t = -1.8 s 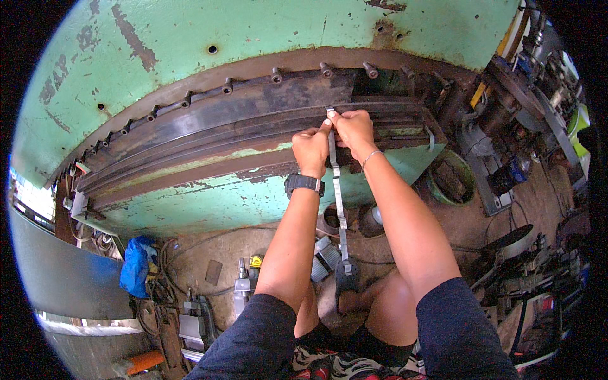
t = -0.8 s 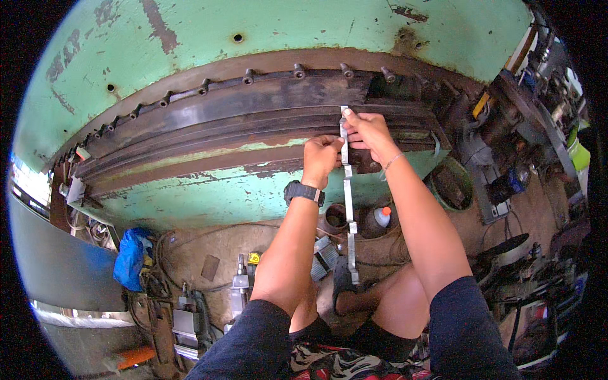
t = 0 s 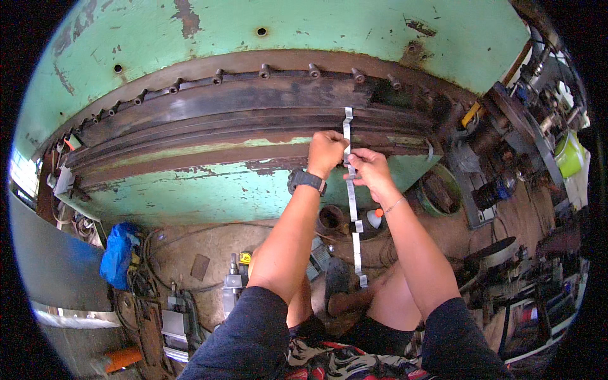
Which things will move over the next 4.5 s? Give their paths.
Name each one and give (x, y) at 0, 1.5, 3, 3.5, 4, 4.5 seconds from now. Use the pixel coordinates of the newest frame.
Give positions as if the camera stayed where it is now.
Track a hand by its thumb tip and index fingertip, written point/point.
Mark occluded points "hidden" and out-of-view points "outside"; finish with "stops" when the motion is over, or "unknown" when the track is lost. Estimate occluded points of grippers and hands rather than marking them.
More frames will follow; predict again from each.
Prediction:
long bent metal strip: (350, 180) (368, 175) (358, 194) (367, 196) (367, 199) (360, 210)
left hand: (347, 141)/(346, 142) (366, 141)/(361, 142) (356, 201)/(356, 214) (361, 200)/(363, 212) (342, 226)/(346, 234) (323, 232)/(336, 248)
right hand: (350, 154)/(346, 156) (370, 158)/(364, 162) (364, 165)/(363, 162) (372, 168)/(371, 163) (380, 162)/(379, 159) (381, 161)/(373, 172)

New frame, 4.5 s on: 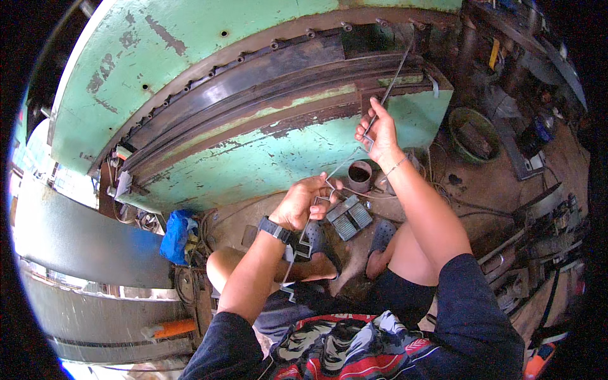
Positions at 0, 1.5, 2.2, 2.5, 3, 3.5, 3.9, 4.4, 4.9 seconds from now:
long bent metal strip: (359, 149) (345, 164) (342, 160) (340, 163) (301, 182) (275, 192) (251, 208) (273, 208) (289, 204)
left hand: (323, 172)/(340, 187) (334, 215)/(334, 241) (323, 216)/(320, 229) (309, 216)/(302, 233) (269, 234)/(261, 226) (239, 236)/(237, 222) (252, 219)/(246, 219) (274, 223)/(268, 228) (290, 221)/(287, 224)
right hand: (372, 100)/(370, 113) (345, 109)/(344, 121) (358, 102)/(348, 115) (367, 100)/(351, 113) (326, 143)/(314, 148) (296, 166)/(293, 173) (274, 197)/(275, 201) (291, 213)/(296, 207) (306, 212)/(308, 209)

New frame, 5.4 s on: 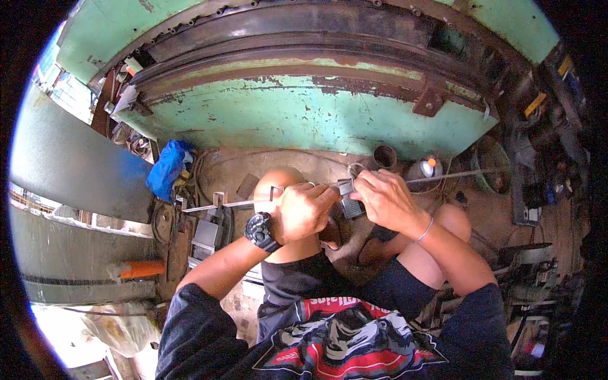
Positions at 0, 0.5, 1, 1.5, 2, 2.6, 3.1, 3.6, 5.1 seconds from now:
long bent metal strip: (344, 184) (347, 181) (357, 169) (363, 171) (353, 163) (369, 140) (394, 135) (358, 204) (458, 111)
left hand: (326, 206)/(333, 197) (330, 205)/(335, 196) (339, 201)/(339, 177) (302, 175)/(294, 173) (344, 173)/(327, 169) (359, 157)/(354, 150) (375, 143)/(371, 143) (315, 234)/(318, 239) (461, 123)/(458, 112)
right hand: (356, 197)/(362, 192) (361, 198)/(364, 190) (375, 185)/(375, 178) (373, 179)/(382, 152) (362, 173)/(369, 172) (386, 162)/(392, 160) (415, 144)/(417, 141) (352, 219)/(355, 208) (457, 175)/(445, 171)

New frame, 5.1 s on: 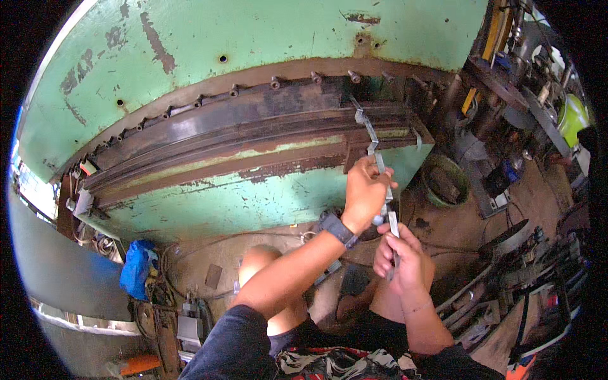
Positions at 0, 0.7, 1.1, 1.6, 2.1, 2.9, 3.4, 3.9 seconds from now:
long bent metal strip: (381, 166) (360, 145) (353, 129) (357, 126) (358, 126) (357, 125) (355, 123) (354, 120)
left hand: (389, 175)/(384, 163) (366, 151)/(369, 146) (359, 140)/(363, 142) (368, 139)/(369, 141) (368, 136)/(367, 136) (365, 133)/(364, 133) (362, 126)/(366, 134) (365, 120)/(366, 128)
right hand: (393, 233)/(381, 232) (374, 172)/(363, 181) (365, 154)/(364, 167) (373, 148)/(373, 162) (373, 144)/(372, 155) (373, 144)/(373, 155) (372, 133)/(373, 148) (374, 122)/(376, 134)

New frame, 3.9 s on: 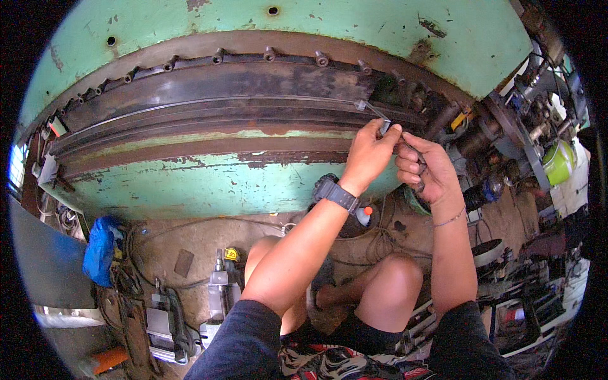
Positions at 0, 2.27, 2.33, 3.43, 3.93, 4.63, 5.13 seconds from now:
long bent metal strip: (385, 123) (387, 122) (387, 121) (386, 119) (384, 127) (364, 133) (362, 130)
left hand: (397, 126)/(391, 133) (398, 122)/(393, 131) (400, 121)/(395, 130) (402, 121)/(393, 130) (394, 140)/(380, 130) (363, 157)/(361, 144) (362, 154)/(359, 144)
right hand: (407, 132)/(409, 145) (411, 128)/(409, 137) (411, 127)/(410, 136) (413, 126)/(417, 138) (407, 150)/(404, 160) (368, 173)/(361, 172) (366, 172)/(360, 170)

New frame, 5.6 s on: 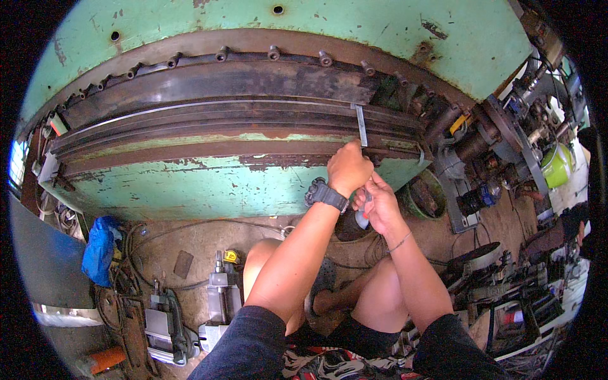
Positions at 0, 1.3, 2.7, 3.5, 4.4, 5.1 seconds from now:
long bent metal strip: (363, 137) (361, 138) (358, 139) (366, 138) (389, 162) (385, 152)
left hand: (362, 161)/(358, 154) (361, 164)/(355, 149) (358, 158)/(354, 152) (365, 154)/(363, 149) (374, 156)/(374, 158) (376, 155)/(376, 158)
right hand: (367, 177)/(359, 174) (361, 178)/(354, 176) (357, 177)/(352, 178) (369, 175)/(364, 178) (401, 209)/(387, 206) (384, 224)/(375, 217)

